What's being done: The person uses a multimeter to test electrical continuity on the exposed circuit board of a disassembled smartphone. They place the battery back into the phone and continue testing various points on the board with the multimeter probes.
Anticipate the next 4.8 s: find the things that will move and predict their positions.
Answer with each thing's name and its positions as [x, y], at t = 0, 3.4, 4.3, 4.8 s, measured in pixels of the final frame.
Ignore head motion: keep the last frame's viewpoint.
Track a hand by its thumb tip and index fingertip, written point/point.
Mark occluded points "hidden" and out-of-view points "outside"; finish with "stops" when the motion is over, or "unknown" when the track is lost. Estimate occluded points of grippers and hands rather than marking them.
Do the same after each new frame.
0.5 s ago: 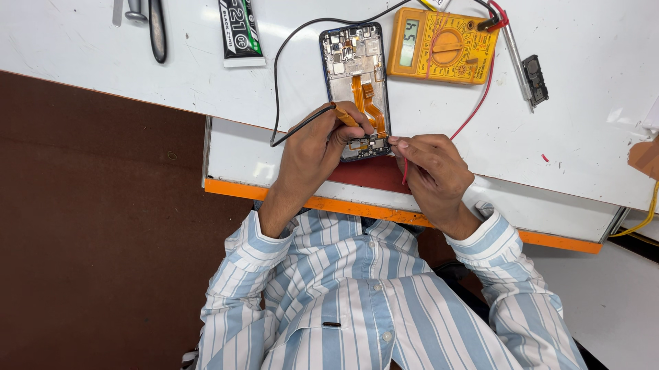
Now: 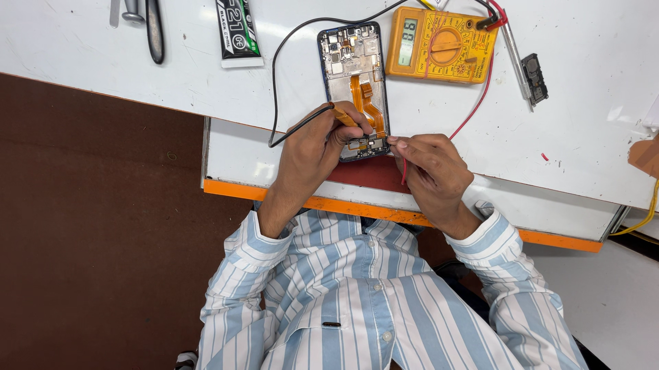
probe with red lead: [399, 148] outside outside outside
left hand: [362, 131]/[360, 122] [366, 74]/[345, 14] [366, 68]/[345, 17] [366, 69]/[344, 17]
right hand: [392, 151]/[398, 143] outside [393, 130]/[376, 116] [378, 168]/[376, 128]

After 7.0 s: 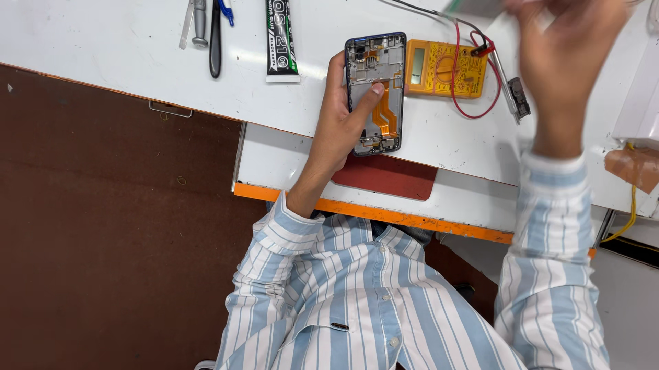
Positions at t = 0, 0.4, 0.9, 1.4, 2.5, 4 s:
disassembled smartphone: [375, 95] [375, 92] [379, 94] [370, 90] [405, 127] [434, 71]
white phone battery with yellow edges: [476, 6] [381, 112] [379, 111] [373, 108] [400, 147] [434, 87]
left hand: [381, 86]/[365, 52] [364, 86]/[358, 48] [389, 100]/[367, 54] [380, 94]/[354, 47] [410, 149]/[383, 100] [448, 72]/[431, 8]
right hand: [517, 9]/outside [389, 113]/[403, 88] [389, 109]/[422, 60] [395, 117]/[398, 90] [442, 122]/[448, 110] [472, 71]/[478, 65]

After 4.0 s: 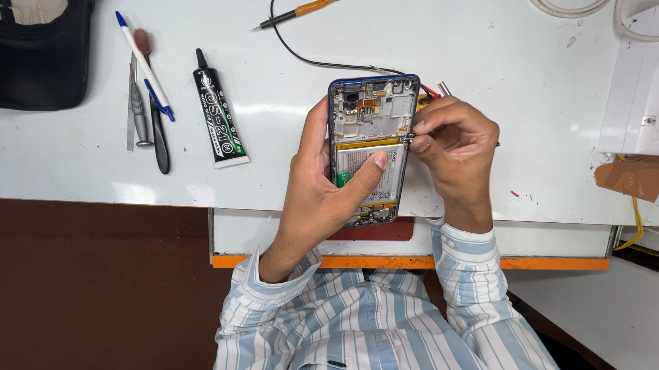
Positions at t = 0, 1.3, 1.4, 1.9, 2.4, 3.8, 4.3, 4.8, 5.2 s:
disassembled smartphone: [371, 149] [332, 182] [329, 187] [319, 173] [320, 168] [339, 176] stops
white phone battery with yellow edges: [369, 175] [333, 196] [329, 198] [326, 188] [327, 187] [345, 184] stops
orange probe with black lead: [299, 11] [299, 11] hidden hidden hidden hidden hidden [272, 105] [276, 159]
probe with red lead: [385, 70] [385, 70] [385, 70] [385, 70] [385, 70] [385, 70] [413, 75] [452, 81] [382, 138]
yellow digital multimeter: [423, 101] [423, 101] [423, 101] [423, 101] [423, 101] [423, 101] [423, 101] [423, 101] [409, 98]
left hand: [380, 157]/[351, 95] [339, 184]/[295, 132] [335, 183]/[291, 132] [328, 170]/[269, 125] [328, 168]/[263, 138] [354, 185]/[282, 143] unknown
right hand: [412, 141]/[421, 128] [470, 106]/[478, 92] [471, 109]/[479, 101] [362, 210]/[357, 186] [359, 198]/[351, 185] [450, 68]/[449, 69] [399, 63]/[400, 54] [447, 97]/[439, 88] [372, 146]/[368, 136]

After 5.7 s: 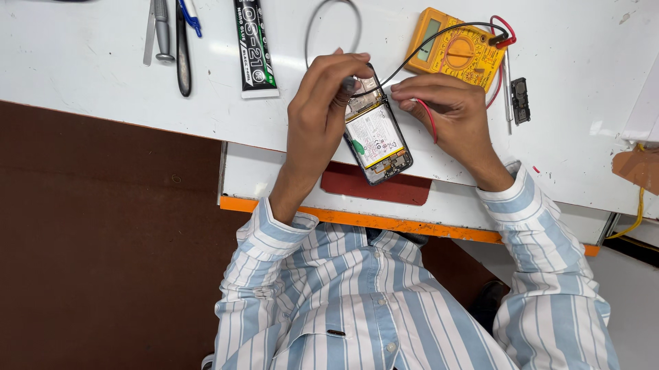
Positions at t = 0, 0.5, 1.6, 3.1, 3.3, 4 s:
orange probe with black lead: [346, 78] [357, 55] [336, 62] [349, 69] stops
left hand: [361, 80]/[370, 61] [368, 90]/[387, 75] [359, 86]/[331, 40] [369, 89]/[347, 48] stops

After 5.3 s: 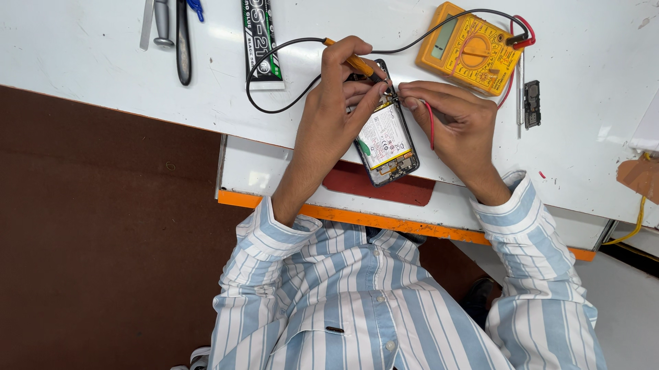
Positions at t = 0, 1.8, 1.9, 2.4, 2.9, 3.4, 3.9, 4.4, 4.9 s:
orange probe with black lead: [359, 64] [362, 66] [363, 66] [361, 67] [362, 67] [362, 67] [362, 66] [359, 66] [308, 104]
probe with red lead: [414, 99] hidden [416, 100] [414, 99] [416, 99] [416, 99] [416, 98] [415, 98] [464, 111]
left hand: [378, 88]/[361, 47] [381, 90]/[366, 49] [381, 89]/[366, 49] [380, 91]/[364, 49] [381, 90]/[365, 48] [382, 90]/[366, 49] [381, 89]/[367, 49] [379, 88]/[362, 47] [345, 125]/[296, 99]

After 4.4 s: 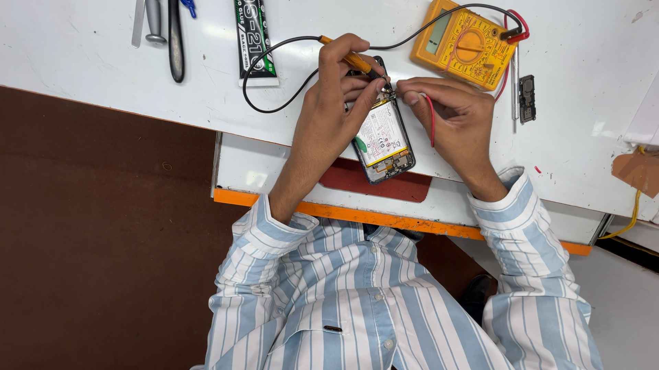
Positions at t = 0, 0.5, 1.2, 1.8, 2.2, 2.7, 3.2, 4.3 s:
orange probe with black lead: [356, 62] [305, 101] [304, 177] [328, 160] stops
probe with red lead: [413, 94] [462, 107] [428, 163] [418, 165] [416, 169] [407, 173] [403, 174] [402, 175]
left hand: [377, 84]/[360, 43] [342, 122]/[293, 96] [329, 179]/[310, 163] [355, 168]/[342, 154] stops
right hand: [408, 98]/[406, 86] [453, 109]/[445, 97] [423, 165]/[427, 158] [413, 173]/[416, 163] [412, 176]/[414, 166] [404, 180]/[402, 169] [402, 182]/[398, 172] [401, 184]/[396, 174]

